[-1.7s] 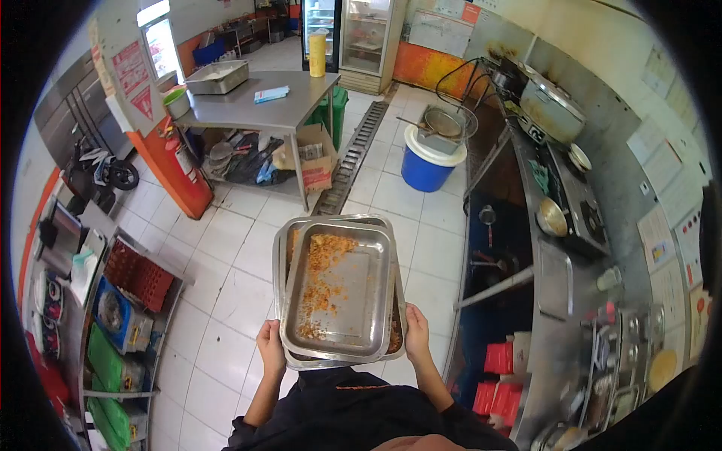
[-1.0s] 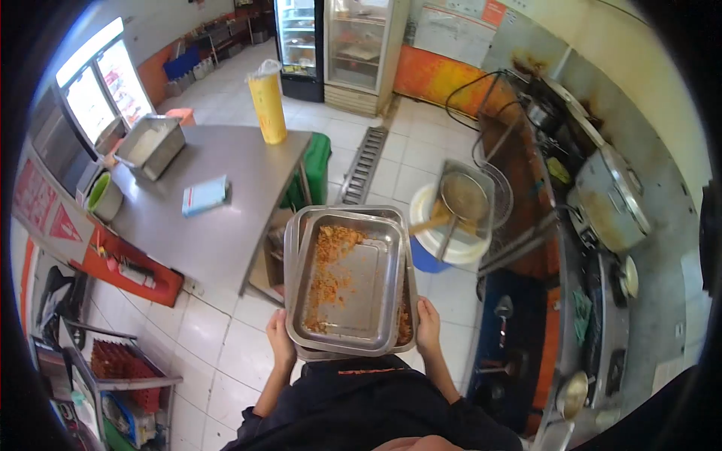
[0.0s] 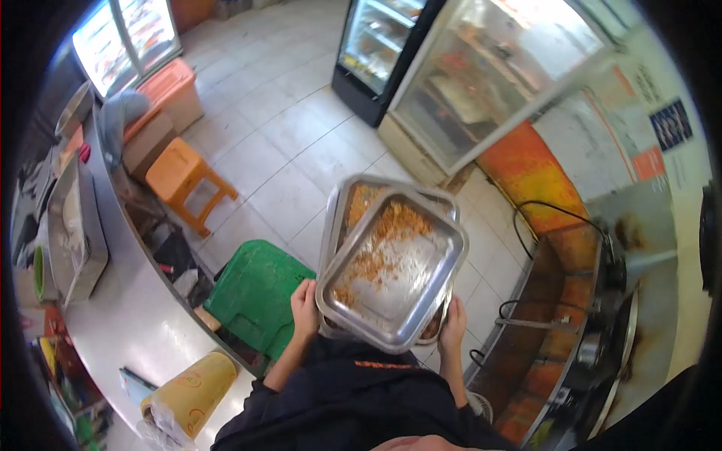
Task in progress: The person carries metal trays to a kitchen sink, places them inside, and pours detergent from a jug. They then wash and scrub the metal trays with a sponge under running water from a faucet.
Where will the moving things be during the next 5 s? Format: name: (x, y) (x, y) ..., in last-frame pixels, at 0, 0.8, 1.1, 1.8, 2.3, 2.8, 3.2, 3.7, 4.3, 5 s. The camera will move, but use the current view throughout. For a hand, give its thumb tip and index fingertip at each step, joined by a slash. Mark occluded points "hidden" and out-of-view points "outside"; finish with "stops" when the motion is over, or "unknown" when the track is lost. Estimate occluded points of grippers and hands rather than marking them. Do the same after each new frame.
small deep metal tray: (390, 268) (311, 2) outside outside outside outside outside outside outside outside
left hand: (314, 282)/(320, 295) (277, 15)/(283, 18) outside outside outside outside outside outside outside outside
right hand: (454, 301)/(446, 295) (357, 11)/(352, 14) outside outside outside outside outside outside outside outside

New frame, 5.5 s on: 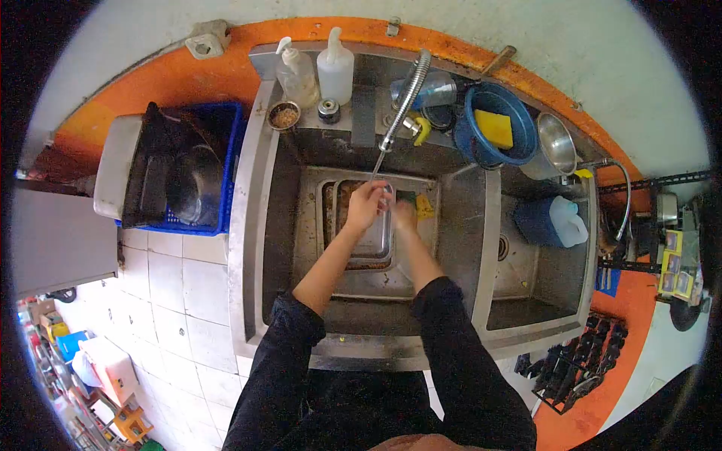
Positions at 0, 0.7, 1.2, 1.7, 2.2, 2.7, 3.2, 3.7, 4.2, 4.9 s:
small deep metal tray: (363, 231) (362, 222) (354, 229) (351, 219) (360, 221) stops
left hand: (381, 184)/(389, 190) (332, 241)/(323, 241) (334, 266)/(329, 270) (350, 243)/(348, 242) (356, 216)/(353, 218) (331, 251)/(323, 244) (333, 243)/(321, 239) (335, 245)/(322, 240) (325, 243)/(315, 243) (315, 316)/(311, 311)
right hand: (388, 199)/(395, 208) (388, 228)/(392, 229) (338, 196)/(350, 212) (364, 187)/(368, 186) (401, 139)/(407, 129) (382, 251)/(387, 247) (382, 256)/(386, 251) (382, 255)/(383, 252) (386, 249)/(388, 259) (418, 125)/(397, 141)

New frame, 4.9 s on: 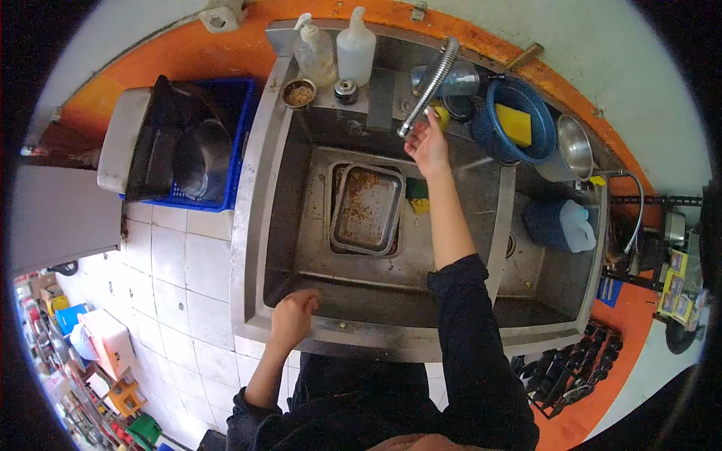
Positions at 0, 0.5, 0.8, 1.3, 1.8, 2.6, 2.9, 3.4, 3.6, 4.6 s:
small deep metal tray: (368, 209) (366, 208) (393, 213) (440, 238) stops
shallow metal tray: hidden hidden (347, 204) (347, 204) (361, 207) (403, 214) (509, 310) (599, 369) (600, 350) (593, 318)
left hand: (318, 302)/(314, 296) (300, 323)/(296, 310) (310, 322)/(305, 307) (310, 319)/(305, 305) (330, 244)/(325, 240) (351, 235)/(353, 215) (447, 325)/(456, 299) (583, 376)/(584, 366) (587, 371)/(588, 360) (580, 351)/(569, 349)
right hand: (438, 114)/(415, 127) (386, 226)/(396, 231) (416, 225)/(424, 226) (417, 230)/(419, 227) (400, 227)/(407, 227) (435, 247)/(441, 241) (510, 344)/(517, 331) (570, 394)/(571, 391) (583, 371)/(583, 369) (588, 326)/(590, 327)

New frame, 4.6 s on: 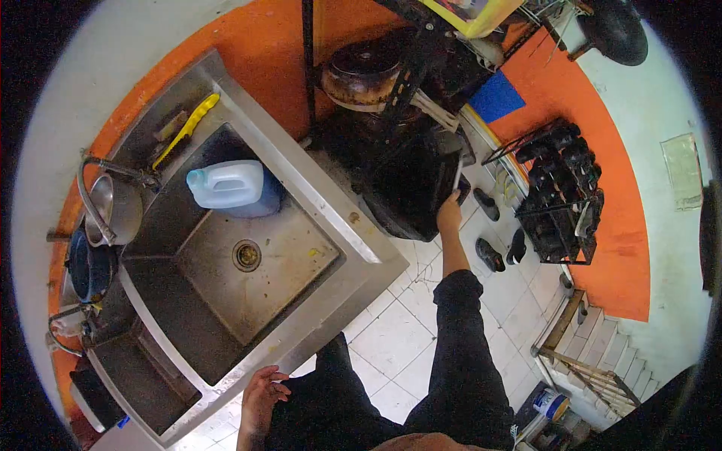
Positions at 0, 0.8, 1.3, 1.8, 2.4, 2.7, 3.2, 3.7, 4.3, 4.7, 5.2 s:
shallow metal tray: (449, 180) (362, 275) (162, 355) (169, 349) (170, 333) (168, 324) (188, 307) stops
large metal tray: (164, 339) (164, 339) (169, 335) (173, 331) (137, 366) (123, 401) (124, 421) (129, 433) (125, 436) outside (366, 240)
shallow metal tray: hidden hidden hidden hidden hidden (124, 365) (152, 344) (159, 339) (135, 382) outside (513, 343)
left hand: (260, 378)/(274, 368) (139, 399)/(141, 394) (162, 381)/(163, 380) (159, 370)/(160, 368) (121, 405)/(119, 400) (121, 439)/(120, 434) outside outside outside unknown
right hand: (452, 199)/(461, 193) (360, 385)/(386, 372) (151, 391)/(142, 376) (149, 391)/(139, 376) (145, 373)/(133, 359) (143, 359)/(131, 344) (169, 364)/(179, 363) (176, 359)/(182, 358) (160, 402)/(162, 394) outside (520, 380)/(523, 370)

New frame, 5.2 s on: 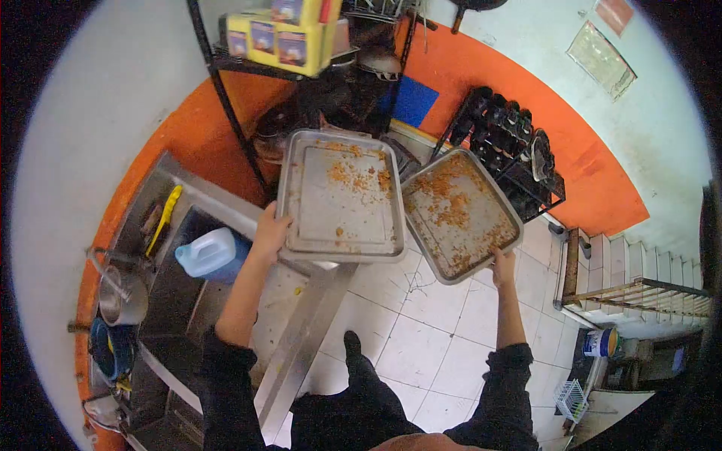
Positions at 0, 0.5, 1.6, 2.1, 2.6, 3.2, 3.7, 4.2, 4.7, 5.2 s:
large metal tray: (342, 196) (363, 178) (357, 187) (215, 364) (173, 435) (165, 412) (169, 379) (183, 388) (208, 380) (193, 384)
shallow metal tray: (460, 215) (389, 195) (426, 206) (294, 292) (200, 369) (208, 353) stops
blue detergent jug: (212, 256) (212, 256) (212, 256) (212, 256) (212, 256) (212, 256) (212, 256) (234, 224) (233, 259) (172, 305)
yellow faucet handle: (129, 340) (129, 340) (129, 340) (129, 340) (129, 340) (133, 331) stops
left hand: (290, 219)/(291, 208) (373, 183)/(371, 186) (338, 183)/(321, 172) (193, 414)/(179, 401) outside (161, 434)/(157, 432) (145, 369)/(145, 368) (163, 407)/(162, 407) (200, 405)/(198, 408) (166, 313)/(175, 303)
right hand: (493, 249)/(492, 243) (402, 199)/(404, 195) (445, 221)/(460, 219) (346, 325)/(351, 311) (194, 363)/(195, 352) (131, 343)/(138, 347) (114, 310)/(123, 319) (243, 197)/(245, 185) (233, 252)/(239, 240) (137, 302)/(139, 284)

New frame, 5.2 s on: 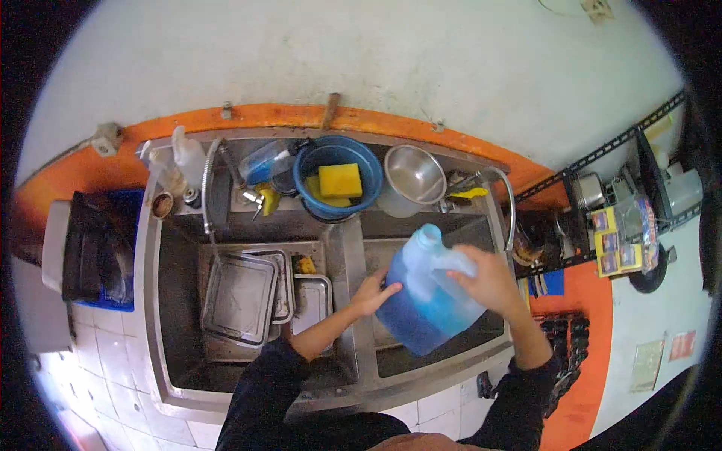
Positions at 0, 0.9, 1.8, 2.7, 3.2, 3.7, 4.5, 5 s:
large metal tray: (239, 298) (239, 298) (239, 298) (226, 290) (213, 263) (234, 288) (188, 303) (180, 322)
blue detergent jug: (429, 293) (424, 253) (413, 277) (385, 279) (410, 289) (424, 294) (416, 262) (389, 252)
left hand: (401, 284)/(392, 270) (371, 231)/(390, 234) (244, 281)/(242, 279) (212, 318)/(214, 319) (204, 268)/(203, 263) (201, 290)/(194, 279) (153, 324)/(137, 321) (140, 351)/(131, 348)
right hand: (449, 273)/(458, 254) (401, 197)/(415, 187) (433, 283)/(442, 275) (342, 172)/(349, 169) (337, 176)/(337, 166) (452, 304)/(454, 307) (431, 265)/(433, 266) (399, 250)/(400, 253)

